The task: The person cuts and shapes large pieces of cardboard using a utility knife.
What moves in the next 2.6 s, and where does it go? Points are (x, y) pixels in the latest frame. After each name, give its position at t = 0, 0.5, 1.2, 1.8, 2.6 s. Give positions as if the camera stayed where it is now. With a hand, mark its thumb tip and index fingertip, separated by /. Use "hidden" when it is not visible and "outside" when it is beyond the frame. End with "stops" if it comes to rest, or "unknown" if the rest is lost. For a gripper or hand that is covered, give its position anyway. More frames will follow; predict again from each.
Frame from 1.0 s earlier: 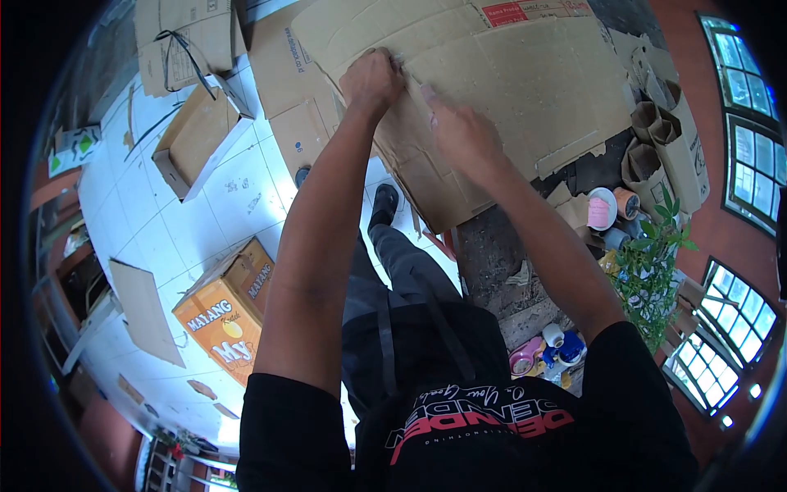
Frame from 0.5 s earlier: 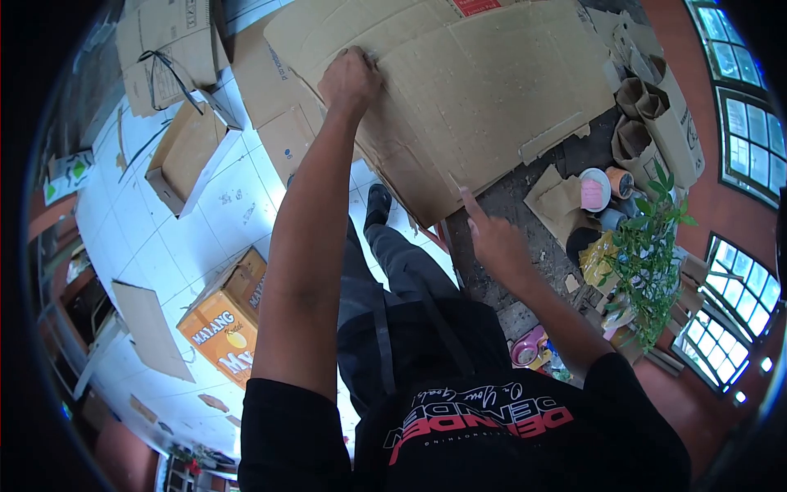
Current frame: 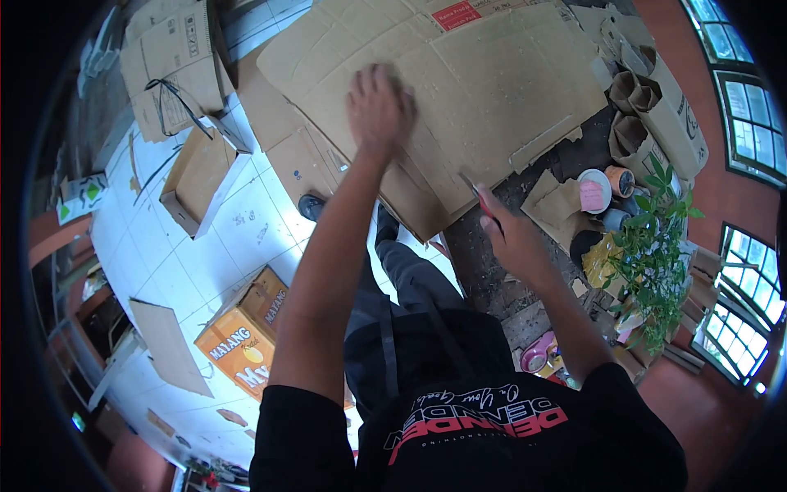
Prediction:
red utility knife: (482, 200) (440, 47) (543, 219) (581, 278) (581, 278)
plain brown rectangular cardboard sheet: (482, 107) (482, 107) (482, 107) (479, 136) (473, 123)
left hand: (409, 89)/(386, 67) (436, 96)/(410, 70) (439, 99)/(407, 69) (416, 197)/(401, 201) (457, 241)/(432, 216)
right hand: (486, 220)/(483, 185) (444, 75)/(437, 53) (536, 241)/(534, 211) (495, 266)/(518, 231) (478, 243)/(483, 236)

